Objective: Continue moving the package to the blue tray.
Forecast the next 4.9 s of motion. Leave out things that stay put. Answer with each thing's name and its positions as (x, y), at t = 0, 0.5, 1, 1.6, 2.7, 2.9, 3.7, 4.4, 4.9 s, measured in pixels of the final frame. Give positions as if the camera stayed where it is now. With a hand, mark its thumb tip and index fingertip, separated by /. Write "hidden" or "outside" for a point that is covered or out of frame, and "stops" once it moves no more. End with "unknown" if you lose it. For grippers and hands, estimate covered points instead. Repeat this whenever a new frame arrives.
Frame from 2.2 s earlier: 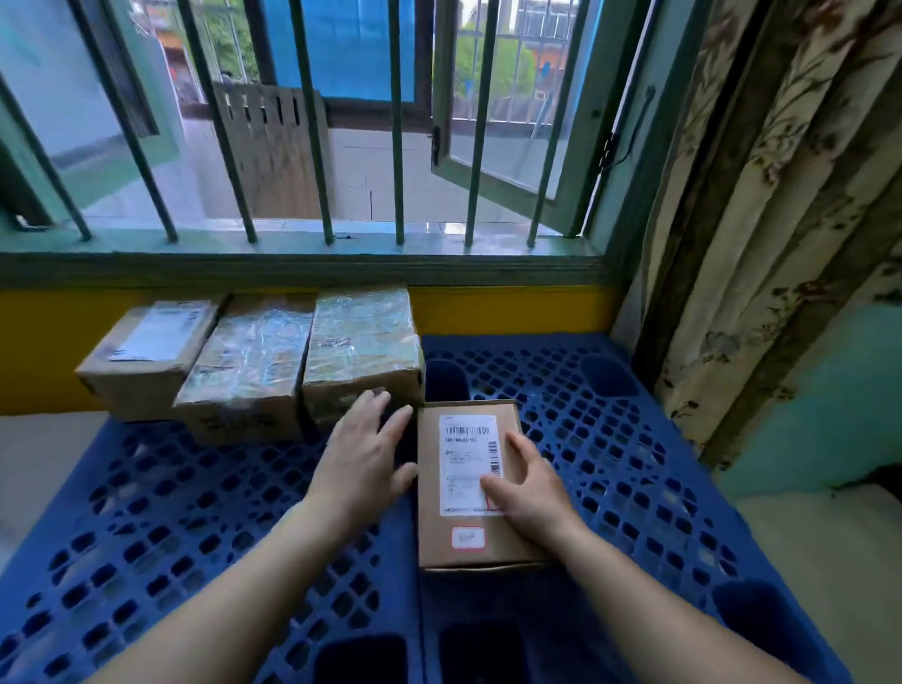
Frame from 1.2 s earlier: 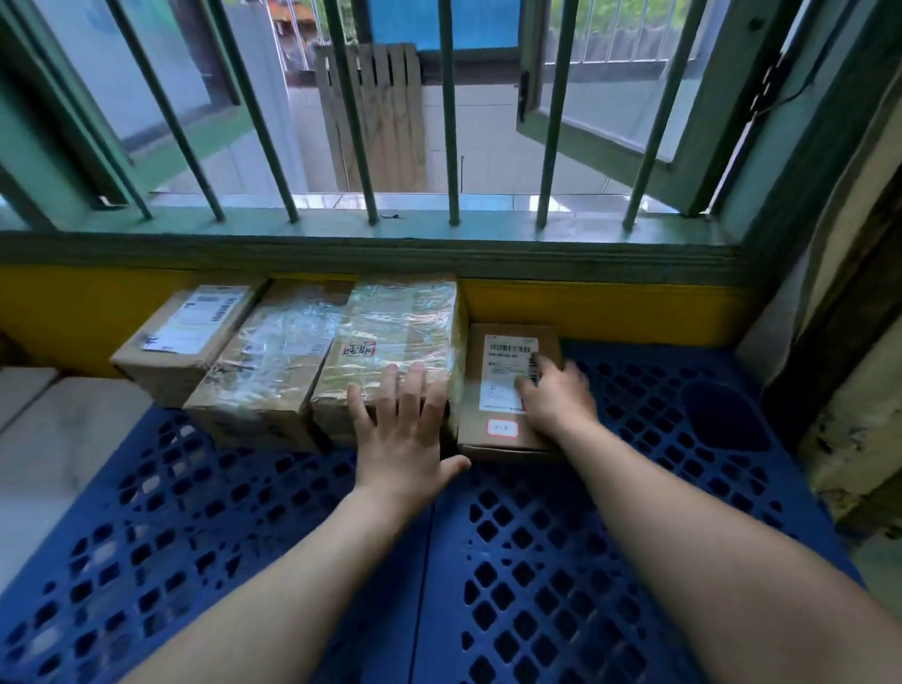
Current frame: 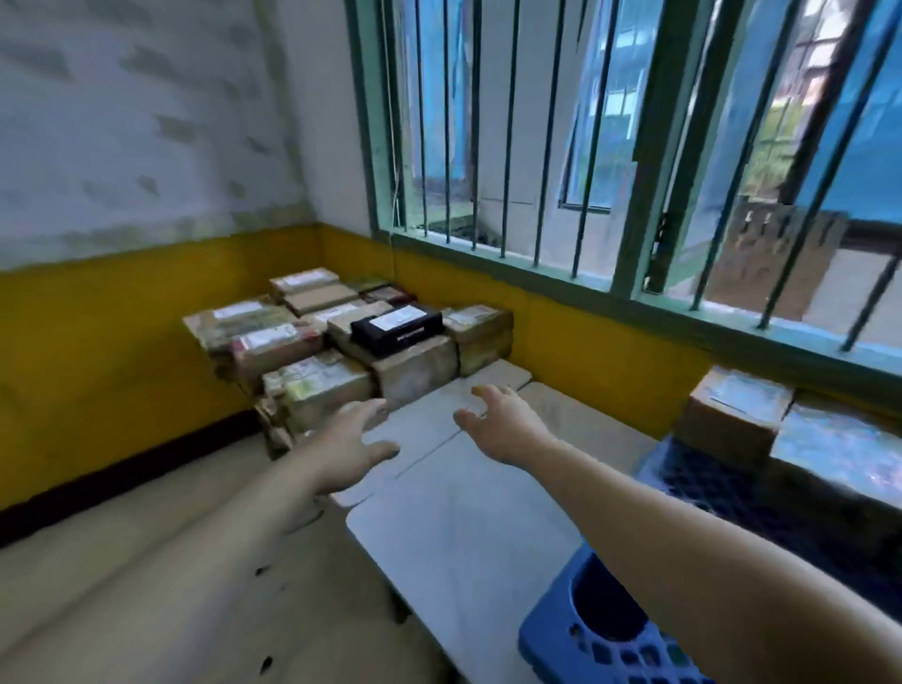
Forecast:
flat cardboard box with white label and small red sticker: (475, 319) (475, 319) (475, 319) (475, 319) (440, 296) (405, 338) outside hidden hidden
left hand: (403, 439)/(389, 396) (344, 367)/(339, 340) (340, 304)/(346, 285) (422, 299)/(430, 289) (406, 296)/(418, 265) (368, 331)/(391, 298) outside unknown
right hand: (452, 406)/(474, 383) (381, 346)/(397, 335) (373, 302)/(394, 297) (442, 304)/(465, 305) (433, 288)/(466, 273) (394, 328)/(429, 312) outside unknown

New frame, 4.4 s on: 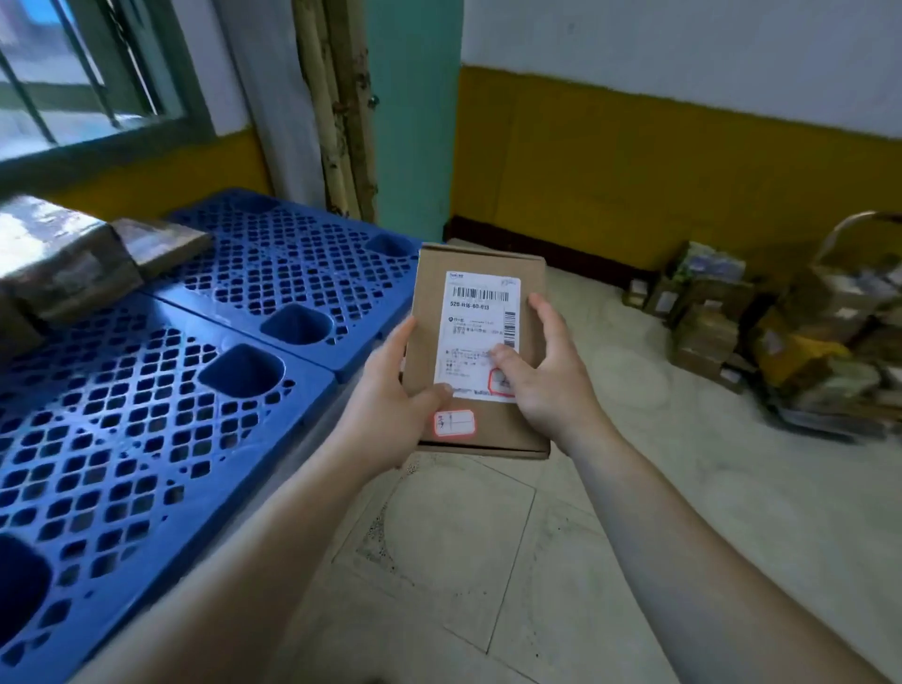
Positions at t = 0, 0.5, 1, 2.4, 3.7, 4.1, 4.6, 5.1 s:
flat cardboard box with white label and small red sticker: (478, 350) (405, 218) (295, 183) (207, 203) hidden hidden hidden hidden
left hand: (445, 382)/(405, 309) (386, 246)/(356, 203) (288, 210)/(250, 171) (224, 227)/(190, 219) unknown
right hand: (492, 341)/(529, 287) (409, 218)/(429, 183) (297, 186)/(302, 157) (194, 205)/(197, 199) outside unknown

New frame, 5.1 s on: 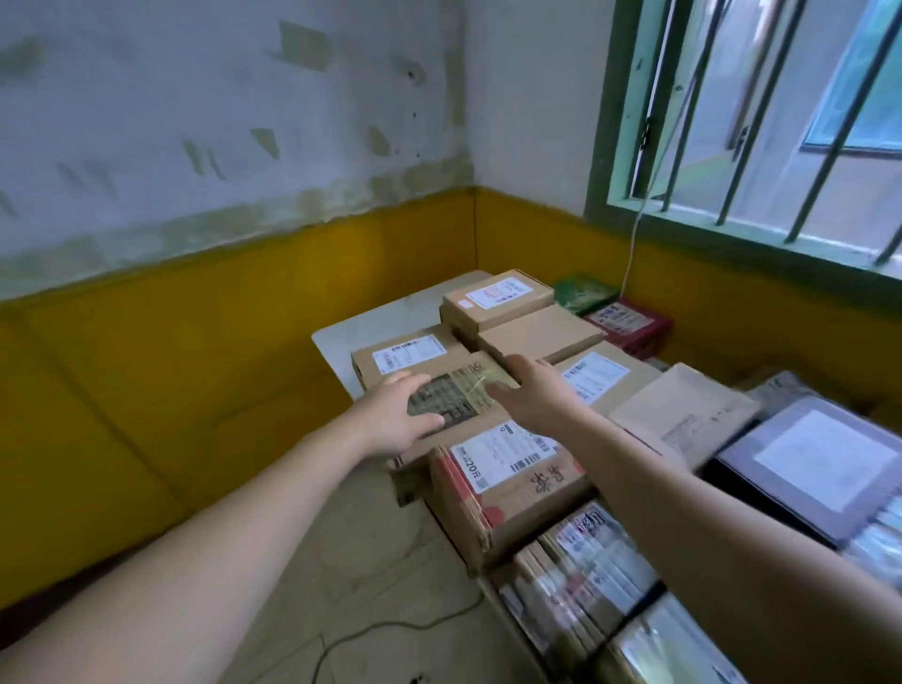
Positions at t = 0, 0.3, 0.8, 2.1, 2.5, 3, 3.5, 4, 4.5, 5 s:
flat cardboard box with red-stamped label: (498, 299) (498, 299) (498, 299) (456, 265) (496, 350) hidden hidden hidden hidden hidden
left hand: (446, 414)/(429, 370) (434, 357)/(423, 330) (432, 307)/(443, 287) (428, 273)/(448, 244) (459, 351)/(502, 308) unknown
right hand: (485, 376)/(499, 355) (475, 335)/(493, 322) (463, 301)/(491, 296) (468, 267)/(508, 257) (500, 350)/(568, 357) unknown

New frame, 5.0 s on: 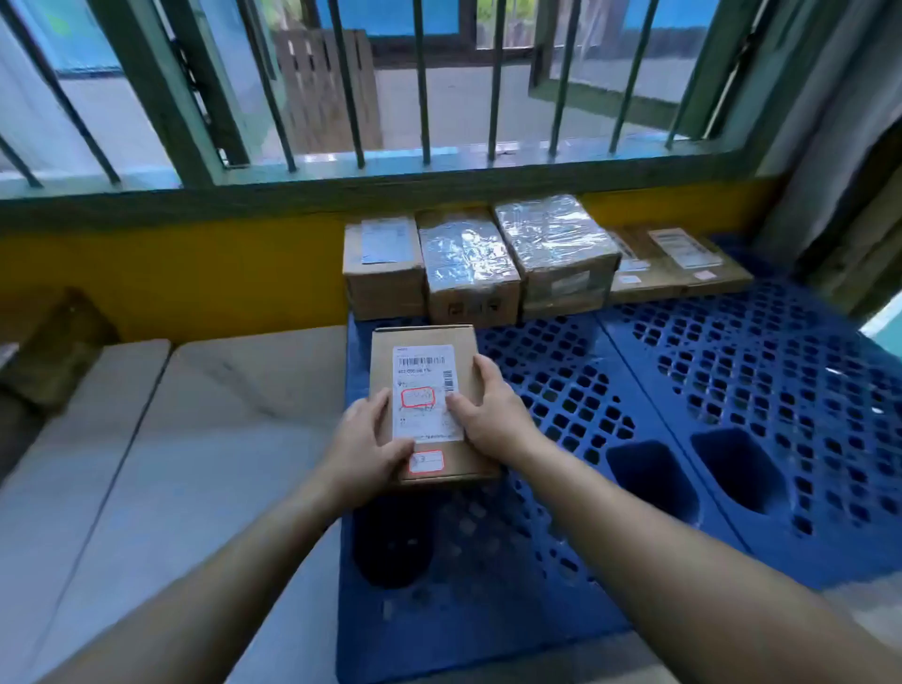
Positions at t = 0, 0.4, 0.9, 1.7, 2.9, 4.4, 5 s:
flat cardboard box with red-stamped label: (427, 402) (398, 395) (387, 368) (394, 361) stops
left hand: (408, 440)/(391, 387) (385, 405)/(361, 369) (376, 363)/(353, 334) outside outside outside outside
right hand: (448, 390)/(476, 351) (406, 376)/(420, 344) (403, 347)/(416, 318) outside outside outside outside

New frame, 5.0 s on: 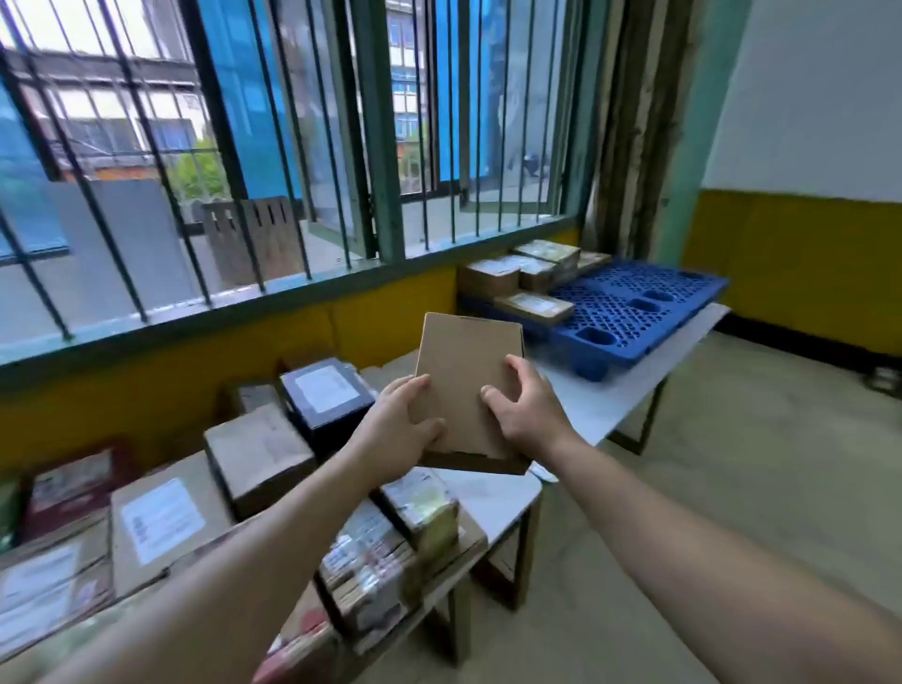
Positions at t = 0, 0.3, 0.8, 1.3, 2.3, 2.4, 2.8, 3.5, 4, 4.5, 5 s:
plain flat cardboard box: (471, 389) (715, 375) (800, 353) (833, 309) (610, 284) (599, 288) (578, 302) stops
left hand: (442, 416)/(425, 368) (693, 392)/(672, 350) (777, 356)/(765, 327) (811, 309)/(806, 287) (620, 285)/(597, 278) (611, 290)/(589, 284) (604, 311)/(572, 298) (579, 307)/(546, 299) (566, 404)/(521, 406) (420, 461)/(363, 477) (234, 552)/(163, 552)
right hand: (484, 381)/(506, 352) (735, 367)/(753, 348) (816, 346)/(841, 338) (848, 299)/(875, 295) (619, 274)/(614, 268) (606, 279)/(599, 273) (578, 293)/(570, 288) (556, 293)/(535, 285) (531, 370)/(495, 364) (383, 431)/(354, 430) (212, 512)/(195, 483)

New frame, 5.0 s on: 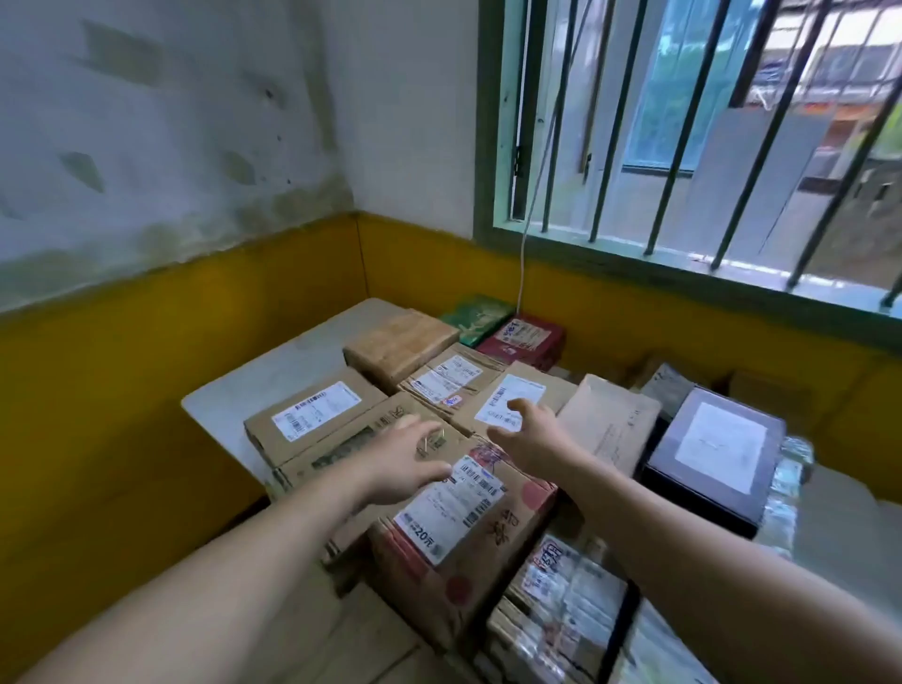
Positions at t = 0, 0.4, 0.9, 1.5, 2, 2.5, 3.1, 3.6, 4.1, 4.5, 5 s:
flat cardboard box with white barcode label: (514, 402) (514, 402) (516, 407) (556, 369) hidden hidden hidden hidden hidden hidden hidden
left hand: (455, 463)/(443, 415) (479, 404)/(477, 374) (493, 400)/(504, 385) (510, 372)/(541, 323) outside unknown
right hand: (486, 424)/(508, 396) (500, 384)/(530, 369) (515, 385)/(556, 385) (562, 364)/(630, 353) unknown

